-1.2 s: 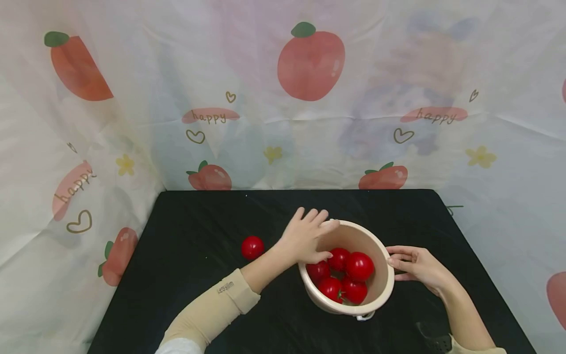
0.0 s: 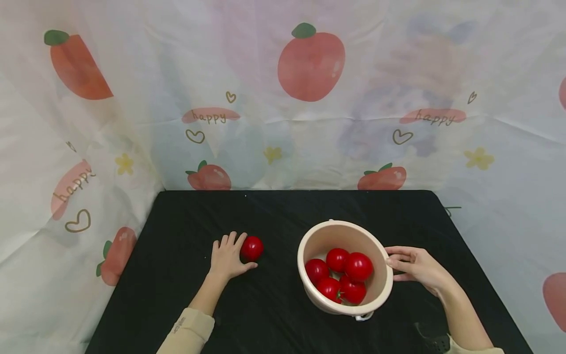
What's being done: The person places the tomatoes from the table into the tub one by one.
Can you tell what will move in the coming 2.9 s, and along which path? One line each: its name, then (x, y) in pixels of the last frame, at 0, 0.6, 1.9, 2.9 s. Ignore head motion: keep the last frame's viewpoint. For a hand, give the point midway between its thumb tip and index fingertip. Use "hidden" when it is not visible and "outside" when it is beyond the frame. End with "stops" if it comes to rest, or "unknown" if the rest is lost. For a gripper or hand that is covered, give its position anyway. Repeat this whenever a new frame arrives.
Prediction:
red tomato: (251, 248) (253, 248) (312, 225) (334, 263)
left hand: (261, 247) (265, 246) (322, 224) (342, 263)

